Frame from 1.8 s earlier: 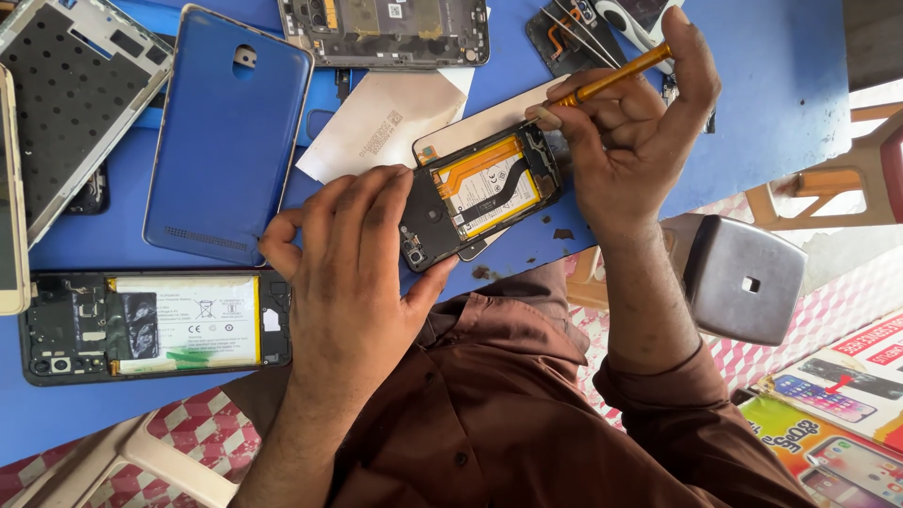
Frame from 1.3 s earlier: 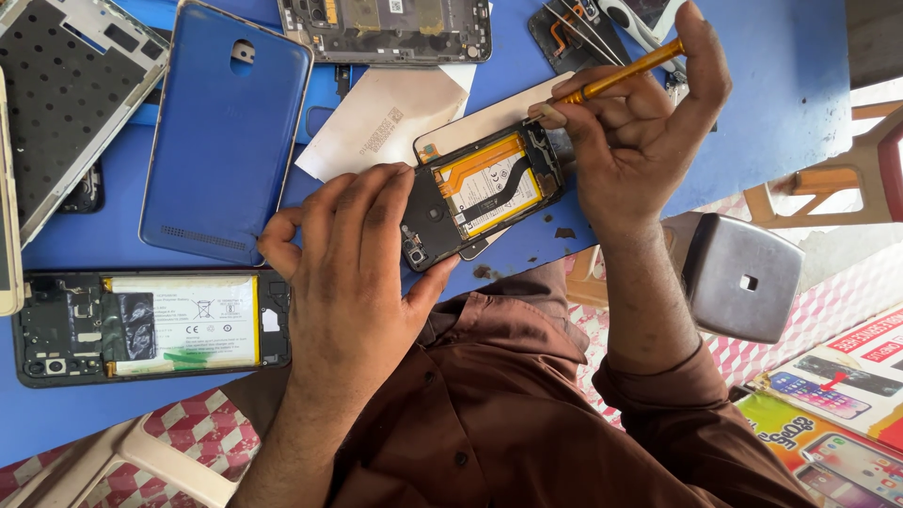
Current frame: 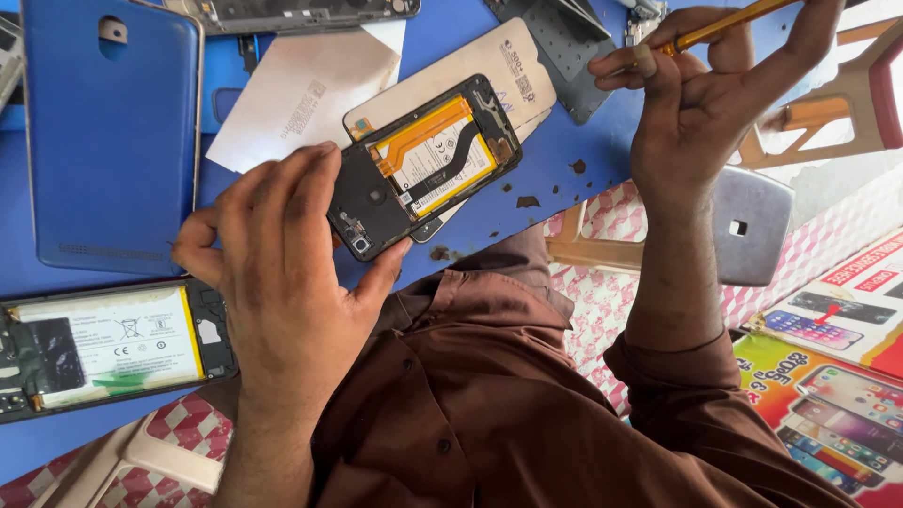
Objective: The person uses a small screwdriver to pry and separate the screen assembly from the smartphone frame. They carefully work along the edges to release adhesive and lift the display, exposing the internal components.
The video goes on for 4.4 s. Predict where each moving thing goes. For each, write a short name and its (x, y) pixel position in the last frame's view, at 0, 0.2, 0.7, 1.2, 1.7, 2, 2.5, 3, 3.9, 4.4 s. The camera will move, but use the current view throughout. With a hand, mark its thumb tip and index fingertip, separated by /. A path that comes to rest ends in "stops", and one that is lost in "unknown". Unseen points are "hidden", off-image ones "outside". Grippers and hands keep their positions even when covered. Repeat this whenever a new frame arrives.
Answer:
black smartphone with exposed battery and cracked screen: (419, 167) (418, 161) (420, 158) (427, 156) (422, 162) (418, 166) (408, 169) (400, 172) (394, 173) (391, 179)
small gold screwdriver: (710, 28) (700, 29) (676, 44) (682, 45) (705, 55) (577, 34) (486, 48) (480, 59) (456, 72) (432, 82)
left hand: (407, 249)/(329, 154) (406, 244)/(325, 154) (412, 242)/(332, 148) (416, 241)/(332, 153) (419, 247)/(332, 158) (413, 251)/(325, 164) (405, 254)/(316, 156) (397, 256)/(308, 156) (393, 257)/(296, 161) (392, 261)/(292, 162)
right hand: (663, 39)/outside (662, 47)/(814, 5) (654, 52)/(821, 18) (675, 47)/(836, 18) (648, 72)/(818, 41) (542, 41)/outside (449, 71)/outside (447, 85)/(549, 5) (432, 97)/(498, 10) (420, 102)/(458, 25)

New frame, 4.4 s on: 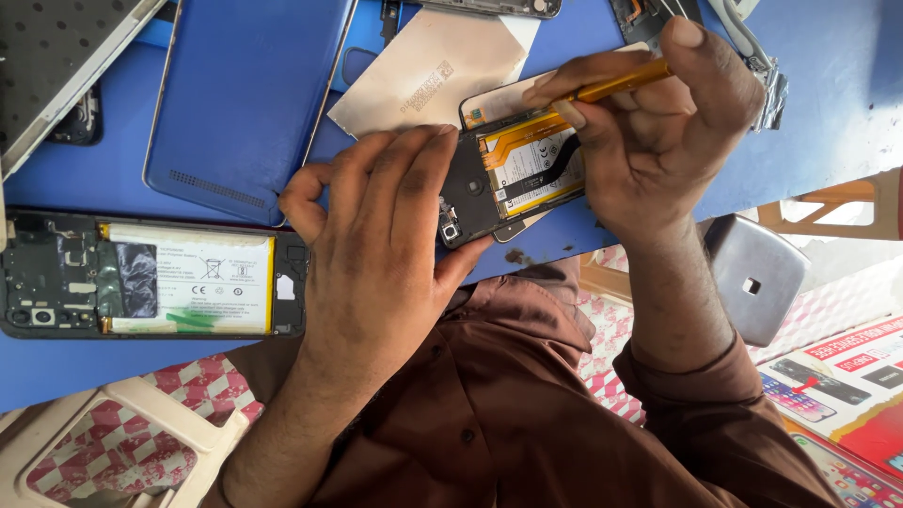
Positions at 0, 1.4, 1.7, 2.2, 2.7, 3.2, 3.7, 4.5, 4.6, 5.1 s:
black smartphone with exposed battery and cracked screen: (522, 171) (534, 165) (535, 161) (533, 164) (533, 161) (533, 161) (543, 168) (544, 169) (545, 169) (543, 160)
small gold screwdriver: (610, 86) (624, 63) (617, 69) (626, 76) (633, 60) (635, 47) (630, 81) (715, 67) (762, 73) outside
left hand: (487, 250)/(443, 133) (492, 247)/(451, 126) (493, 251)/(454, 123) (492, 249)/(455, 122) (493, 243)/(454, 120) (494, 245)/(454, 118) (496, 252)/(459, 129) (498, 257)/(465, 133) (499, 257)/(467, 131) (496, 250)/(469, 125)
right hand: (572, 101)/(686, 38) (567, 113)/(690, 8) (557, 129)/(685, 14) (572, 99)/outside (581, 91)/outside (570, 63)/outside (550, 133)/(714, 12) (664, 87)/(897, 13) (702, 77)/outside (855, 69)/outside

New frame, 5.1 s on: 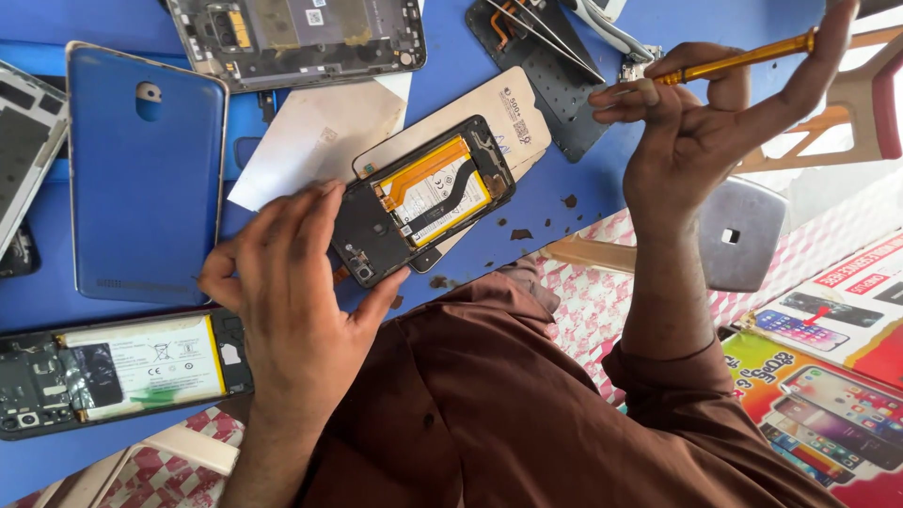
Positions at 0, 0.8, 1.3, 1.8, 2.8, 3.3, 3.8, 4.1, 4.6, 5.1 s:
black smartphone with exposed battery and cracked screen: (419, 199) (412, 196) (397, 193) (405, 181) (383, 180) (385, 176) (410, 167) stops
small gold screwdriver: (720, 65) (621, 158) (525, 208) (721, 130) (488, 157) (570, 168) (652, 145) (657, 143) (592, 172) (596, 143)
left hand: (404, 280)/(333, 190) (403, 274)/(326, 186) (393, 265)/(311, 185) (409, 271)/(320, 178) (384, 259)/(290, 177) (381, 248)/(287, 173) (394, 241)/(308, 161) (397, 241)/(315, 163) (395, 234)/(317, 155) (393, 243)/(312, 165)
right hand: (668, 69)/(836, 37) (583, 159)/(736, 132) (482, 212)/(615, 168) (681, 140)/(804, 130) (446, 168)/(490, 146) (539, 173)/(644, 140) (642, 146)/(721, 122) (640, 145)/(741, 134) (566, 162)/(681, 139) (577, 148)/(668, 113)

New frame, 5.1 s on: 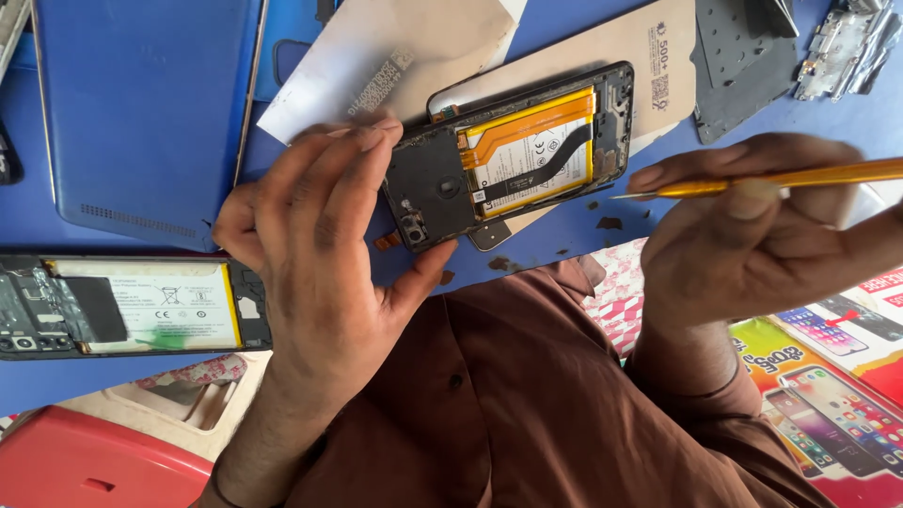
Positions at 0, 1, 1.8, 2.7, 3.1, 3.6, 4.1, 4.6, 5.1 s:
black smartphone with exposed battery and cracked screen: (508, 155) (480, 198) (456, 228) (436, 239) (394, 241) (389, 296) (405, 277) (416, 282) (436, 299)
small gold screwdriver: (776, 181) (651, 232) (532, 187) (522, 231) (496, 279) (562, 260) (551, 227) (562, 239) (589, 263)
left hand: (456, 239)/(378, 144) (452, 268)/(307, 190) (461, 306)/(316, 216) (497, 386)/(341, 185) (481, 370)/(285, 170) (509, 380)/(217, 177) (508, 358)/(232, 179) (519, 352)/(227, 188) (515, 346)/(248, 268)
right hand: (748, 184)/outside (549, 226)/(541, 195) (441, 292)/(441, 173) (473, 436)/(462, 178) (426, 471)/(415, 210) (461, 305)/(480, 215) (464, 269)/(477, 174) (507, 268)/(496, 196) (503, 310)/(518, 231)

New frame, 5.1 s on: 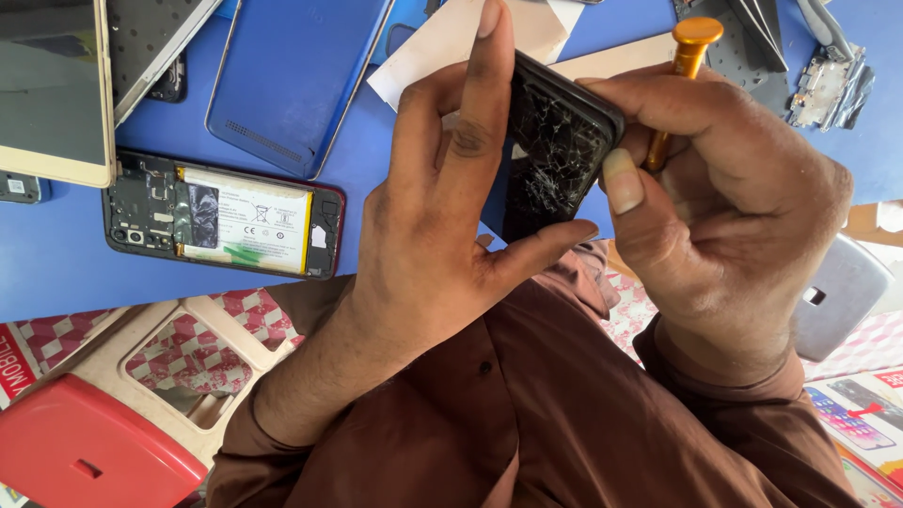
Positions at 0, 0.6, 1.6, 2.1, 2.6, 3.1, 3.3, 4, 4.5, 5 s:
black smartphone with exposed battery and cracked screen: (547, 155) (559, 171) (572, 125) (567, 86) (475, 153) (470, 139) (463, 130) (474, 152) (479, 154) (490, 159)
small gold screwdriver: (669, 120) (677, 154) (680, 104) (703, 112) (725, 71) (714, 100) (688, 155) (687, 287) (685, 271) (685, 245)
left hand: (583, 242)/(477, 49) (578, 240)/(484, 89) (616, 208)/(505, 3) (627, 138)/outside (415, 174)/(471, 33) (362, 151)/(472, 70) (372, 134)/(466, 73) (454, 169)/(435, 100) (474, 172)/(439, 129) (529, 195)/(454, 108)
right hand: (602, 155)/(612, 113) (613, 188)/(620, 143) (665, 95)/(628, 71) (727, 34)/(693, 8) (710, 81)/outside (705, 116)/(684, 120) (688, 167)/(689, 159) (595, 268)/(623, 264) (645, 249)/(670, 255) (664, 247)/(686, 239)

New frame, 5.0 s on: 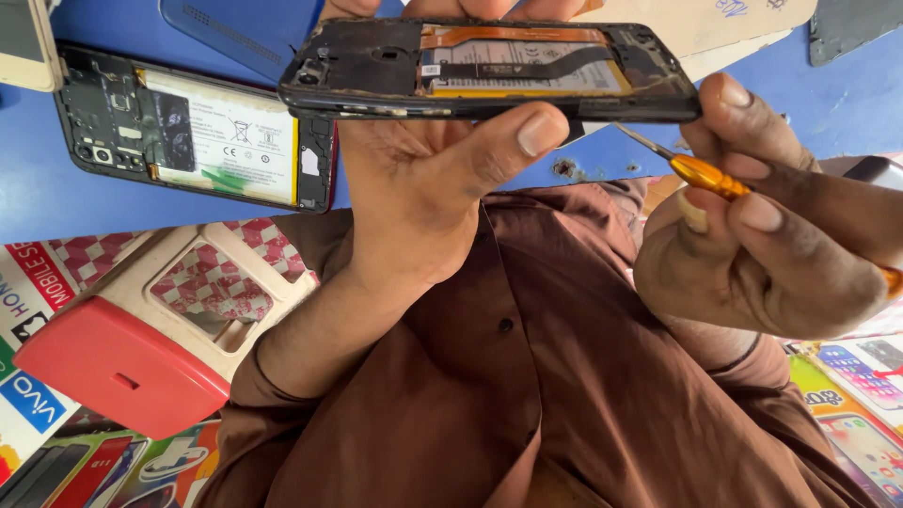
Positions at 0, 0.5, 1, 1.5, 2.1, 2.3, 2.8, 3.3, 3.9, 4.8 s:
black smartphone with exposed battery and cracked screen: (491, 71) (499, 70) (498, 68) (492, 77) (424, 126) (447, 125) (427, 113) (530, 138) (577, 172) (542, 184)
small gold screwdriver: (755, 202) (743, 204) (725, 201) (741, 217) (791, 24) outside outside outside outside outside
left hand: (542, 125)/outside (559, 109)/(445, 26) (553, 107)/(437, 16) (540, 106)/(391, 9) (479, 192)/outside (481, 225)/outside (395, 165)/outside (511, 157)/(492, 91) (551, 176)/(583, 118) (561, 176)/(536, 118)
right hand: (722, 203)/(759, 193) (715, 190)/(737, 190) (730, 201)/(721, 202) (695, 211)/(725, 202) (792, 24)/(806, 31) (750, 2)/outside outside outside (848, 185)/(830, 123) outside

